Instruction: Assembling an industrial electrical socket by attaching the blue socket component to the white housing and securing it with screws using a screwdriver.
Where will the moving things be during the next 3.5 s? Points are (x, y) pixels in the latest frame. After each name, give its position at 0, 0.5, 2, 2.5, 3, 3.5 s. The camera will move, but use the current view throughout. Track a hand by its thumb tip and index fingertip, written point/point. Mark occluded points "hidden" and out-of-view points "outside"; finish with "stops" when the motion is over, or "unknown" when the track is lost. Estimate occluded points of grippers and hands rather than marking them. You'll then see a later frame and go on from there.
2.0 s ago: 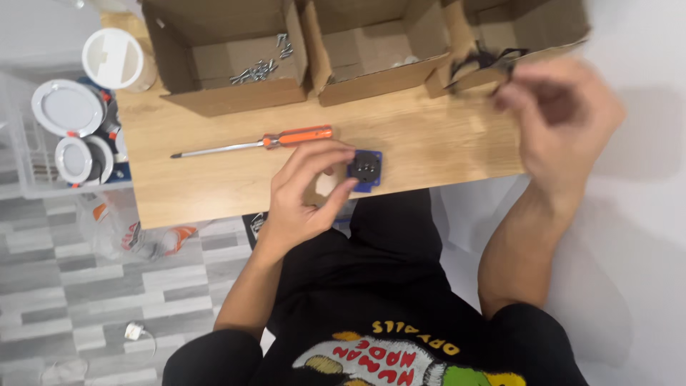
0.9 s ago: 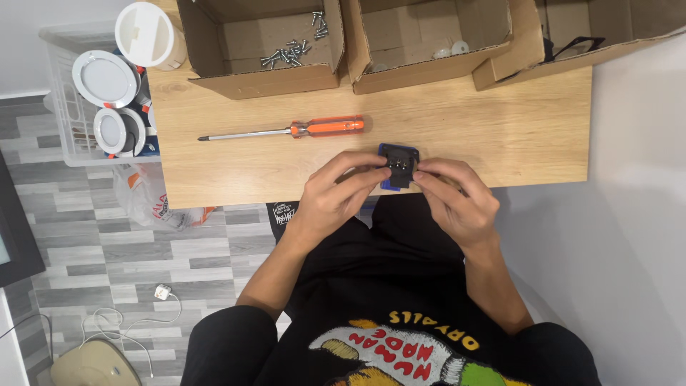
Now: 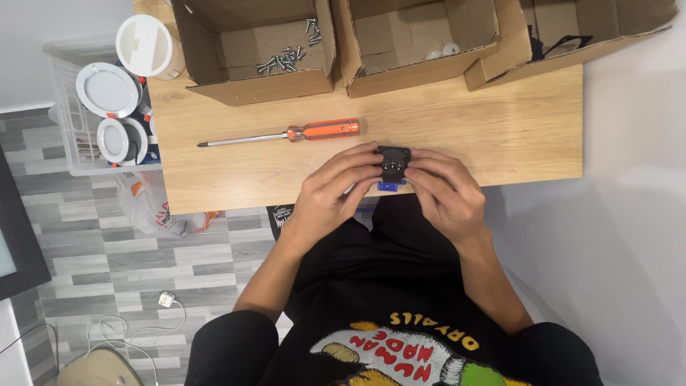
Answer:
blue and black socket component: (392, 168) (392, 168) (393, 162) (404, 143) (407, 154) (409, 162)
black square gasket: (393, 162) (393, 163) (395, 160) (404, 145) (407, 158) (410, 166)
left hand: (384, 180)/(388, 177) (379, 184)/(386, 182) (402, 191)/(382, 174) (409, 168)/(390, 158) (411, 177)/(396, 173) (395, 174)/(398, 152)
right hand: (409, 175)/(404, 174) (408, 178)/(401, 181) (411, 183)/(406, 181) (431, 139)/(416, 122) (426, 153)/(419, 147) (424, 160)/(425, 148)

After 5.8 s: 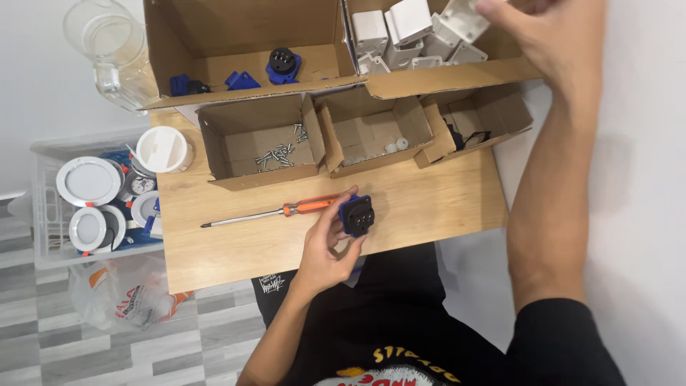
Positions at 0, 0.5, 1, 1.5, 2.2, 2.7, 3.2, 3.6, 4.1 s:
blue and black socket component: (356, 216) (343, 223) (333, 230) (320, 226) (350, 225) (366, 220) stops
black square gasket: (358, 216) (344, 221) (335, 229) (322, 225) hidden hidden hidden hidden hidden
white socket housing: hidden (415, 202) (369, 218) (375, 232) (366, 221) (373, 219) (373, 217) (372, 217) (367, 218)
left hand: (367, 243)/(354, 200) (359, 252)/(334, 206) (347, 260)/(320, 213) (300, 245)/(316, 209) (367, 249)/(346, 209) (377, 241)/(367, 209) (377, 239)/(369, 209) (377, 239)/(367, 209) (379, 236)/(368, 216)

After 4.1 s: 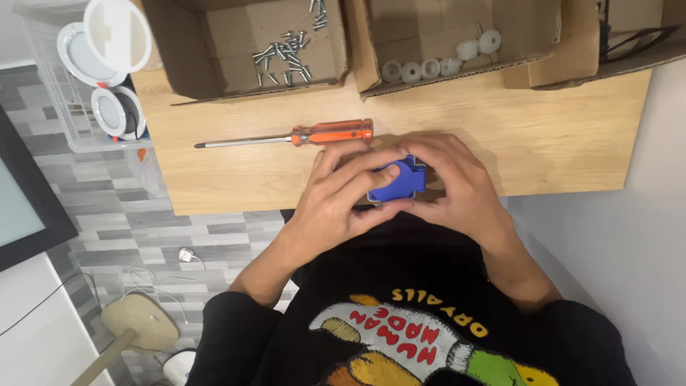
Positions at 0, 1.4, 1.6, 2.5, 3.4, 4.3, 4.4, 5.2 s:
blue and black socket component: (398, 180) (390, 189) (390, 187) (394, 186) (390, 184) (390, 202) (389, 205) (385, 226)
white socket housing: (400, 179) (387, 190) (385, 189) (389, 188) (387, 185) (398, 182) (398, 183) (394, 195)
small white round plug: hidden hidden hidden (442, 8) (455, 167) (426, 185) (426, 188) (422, 190)
left hand: (413, 207)/(401, 179) (408, 209)/(395, 184) (409, 209)/(395, 182) (410, 208)/(396, 182) (405, 203)/(397, 176) (403, 218)/(396, 198) (402, 220)/(395, 204) (388, 236)/(389, 232)
right hand: (386, 215)/(404, 152) (467, 54)/(428, 40) (456, 59)/(435, 46) (461, 40)/(434, 40) (449, 183)/(456, 163) (425, 197)/(425, 183) (423, 200)/(425, 184) (421, 203)/(421, 192)

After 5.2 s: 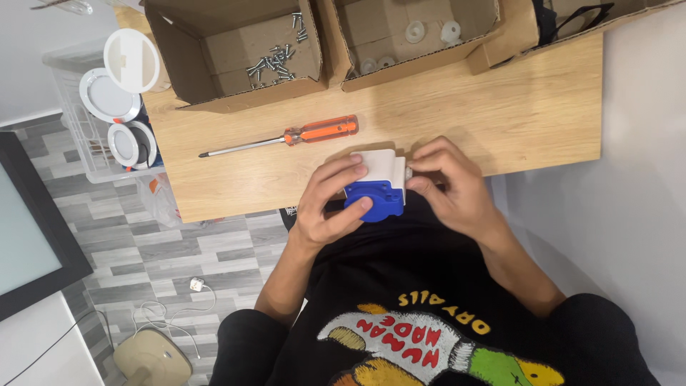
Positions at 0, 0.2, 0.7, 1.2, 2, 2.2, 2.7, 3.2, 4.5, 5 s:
blue and black socket component: (374, 200) (380, 205) (377, 201) (348, 196) (337, 200) (347, 181) (361, 165) stops
white socket housing: (379, 172) (383, 174) (383, 176) (348, 176) (332, 201) (342, 183) (358, 167) stops
small white round plug: (408, 172) (409, 175) (412, 182) (382, 171) hidden hidden hidden hidden hidden hidden
orange-handled screwdriver: (288, 137) (288, 137) (288, 137) (288, 137) (321, 124) (326, 88) (291, 42) (402, 27) (492, 119) (471, 132)
small silver screw: hidden hidden hidden hidden hidden hidden hidden (238, 46) (290, 132) (288, 133)
left hand: (378, 212)/(378, 207) (380, 215)/(386, 213) (387, 211)/(381, 200) (363, 210)/(346, 196) (359, 224)/(331, 194) (367, 208)/(342, 174) (380, 192)/(359, 156) (336, 173)/(305, 143) (300, 138)/(298, 130) (306, 136)/(306, 121)
right hand: (408, 183)/(408, 175) (413, 178)/(410, 182) (412, 201)/(414, 174) (382, 155)/(382, 157) (399, 149)/(401, 116) (441, 127)/(464, 72) (315, 55)/(306, 21) (551, 47)/outside (680, 154)/(653, 86) (653, 176)/(638, 104)

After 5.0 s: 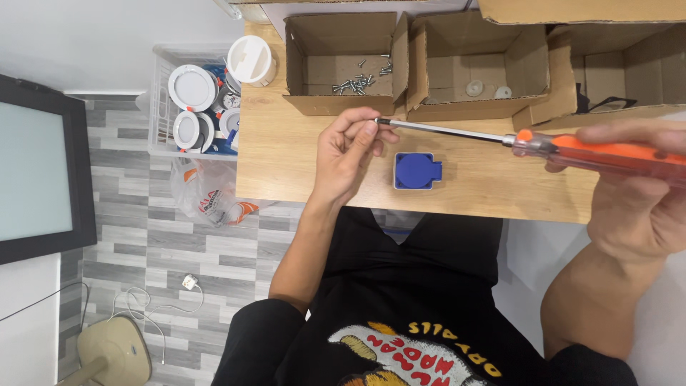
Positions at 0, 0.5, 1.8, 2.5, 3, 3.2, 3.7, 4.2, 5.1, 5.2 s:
orange-handled screwdriver: (523, 143) (526, 141) (482, 125) (476, 110) (481, 110) (480, 124) (483, 141) (478, 119) (482, 126) (480, 126)
small silver screw: (373, 120) (398, 138) (444, 152) stops
left hand: (377, 133)/(381, 121) (401, 151)/(404, 139) (445, 203)/(438, 158) stops
right hand: (665, 191)/(656, 137) (623, 170)/(590, 138) (502, 125)/(527, 42) (438, 127)/(495, 40) (445, 124)/(495, 61) (422, 121)/(488, 48) (521, 150)/(457, 97) (434, 98)/(481, 54) (434, 112)/(472, 51) (425, 106)/(473, 53)

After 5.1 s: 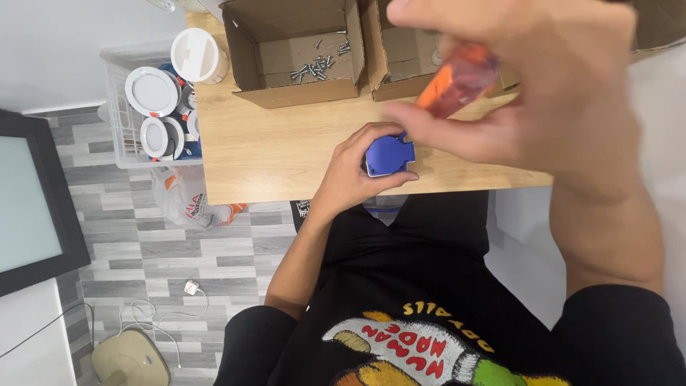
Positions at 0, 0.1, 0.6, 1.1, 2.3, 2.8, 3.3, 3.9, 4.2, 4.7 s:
orange-handled screwdriver: (428, 106) (426, 107) (412, 117) (430, 102) (427, 117) (417, 106) (418, 119) (417, 126) (485, 86) (349, 28)
right hand: (380, 94)/(408, 18) (371, 88)/(410, 20) (455, 122)/(388, 62) (379, 94)/(408, 30) (393, 120)/(403, 65) (389, 98)/(388, 53) (434, 122)/(398, 69) (396, 137)/(429, 78) (526, 110)/(543, 59) (367, 34)/outside

